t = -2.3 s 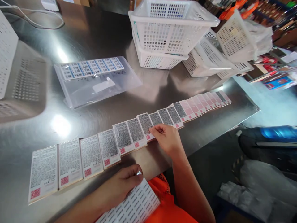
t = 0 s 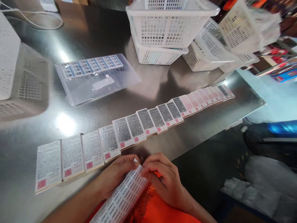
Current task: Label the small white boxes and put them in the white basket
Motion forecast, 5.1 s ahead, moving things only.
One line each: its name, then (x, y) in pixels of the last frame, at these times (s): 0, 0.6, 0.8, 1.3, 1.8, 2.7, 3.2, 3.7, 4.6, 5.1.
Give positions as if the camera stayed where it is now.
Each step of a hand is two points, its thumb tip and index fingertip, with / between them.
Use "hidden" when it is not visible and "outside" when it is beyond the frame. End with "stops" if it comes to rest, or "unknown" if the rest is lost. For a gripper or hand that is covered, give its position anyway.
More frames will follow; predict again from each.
white sheet of small labels: (121, 198) (134, 196) (134, 195) (134, 195) (128, 196) (117, 203) (120, 200) (122, 199) (136, 185) (136, 185)
left hand: (143, 163)/(137, 169) (148, 168)/(142, 175) (148, 168)/(143, 176) (149, 168)/(143, 176) (145, 165)/(139, 171) (138, 171)/(138, 169) (138, 170)/(139, 170) (138, 168)/(138, 167) (143, 170)/(139, 171) (142, 171)/(139, 172)
right hand: (146, 170)/(142, 175) (162, 122)/(162, 128) (162, 122)/(163, 128) (162, 122)/(162, 127) (168, 132)/(174, 134) (141, 170)/(140, 169) (145, 172)/(137, 169) (145, 172)/(138, 173) (171, 117)/(172, 122) (170, 117)/(172, 122)

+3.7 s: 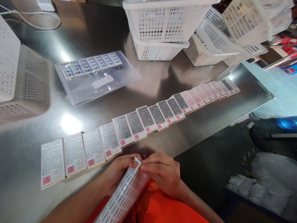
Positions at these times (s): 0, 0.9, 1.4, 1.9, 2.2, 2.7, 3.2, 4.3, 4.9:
white sheet of small labels: (123, 195) (137, 182) (137, 182) (137, 183) (127, 189) (120, 198) (124, 193) (141, 183) (141, 183)
left hand: (139, 165)/(140, 164) (144, 167)/(140, 167) (144, 168)/(141, 169) (143, 168)/(142, 169) (139, 165)/(139, 166) (144, 167)/(142, 168) (142, 166)/(141, 165) (149, 165)/(142, 169) (150, 167)/(143, 170)
right hand: (146, 169)/(139, 169) (172, 113)/(173, 119) (172, 114)/(173, 119) (172, 115)/(183, 111) (157, 157)/(163, 153) (144, 170)/(154, 174) (147, 171)/(141, 165) (181, 111)/(182, 117) (180, 112)/(181, 115)

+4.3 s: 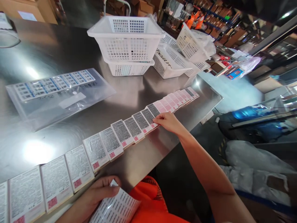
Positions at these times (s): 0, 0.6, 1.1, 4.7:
right hand: (153, 119)/(156, 124) (153, 121)/(155, 123) (148, 141)/(153, 135) (161, 111)/(167, 110)

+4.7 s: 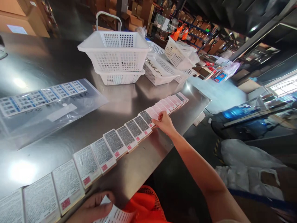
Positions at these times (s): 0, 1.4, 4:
right hand: (153, 118)/(158, 117) outside (101, 189)/(108, 193)

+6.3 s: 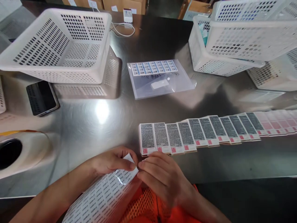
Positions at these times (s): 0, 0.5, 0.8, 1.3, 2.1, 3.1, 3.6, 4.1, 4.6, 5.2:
white sheet of small labels: (103, 195) (105, 195) (103, 199) (109, 197) (119, 189) (108, 194) (102, 196) (102, 194) (108, 190) (109, 188)
left hand: (136, 168)/(136, 167) (138, 170)/(138, 169) (138, 171)/(138, 170) (138, 169)/(137, 169) (140, 168)/(137, 169) (134, 161)/(134, 161) (135, 170)/(136, 169) (134, 167)/(134, 168) (137, 164)/(135, 165) (137, 166)/(136, 168)
right hand: (146, 176)/(137, 176) (150, 182)/(139, 179) (148, 177)/(140, 178) (152, 170)/(148, 178) (168, 143)/(167, 149) (145, 168)/(146, 163) (145, 164)/(132, 171) (142, 173)/(135, 173) (153, 143)/(153, 147) (150, 142)/(151, 149)

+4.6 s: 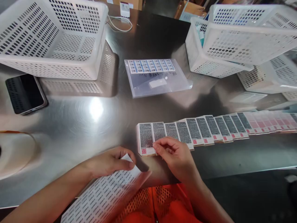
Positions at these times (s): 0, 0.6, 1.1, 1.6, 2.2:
white sheet of small labels: (107, 195) (107, 193) (117, 187) (119, 161) (108, 110)
left hand: (137, 165)/(135, 167) (137, 167)/(135, 169) (136, 168)/(131, 169) (123, 133)/(117, 136) (126, 81)/(124, 74)
right hand: (153, 144)/(153, 147) (149, 142)/(150, 149) (151, 144)/(155, 145) (200, 175)/(205, 178) (226, 144)/(226, 142)

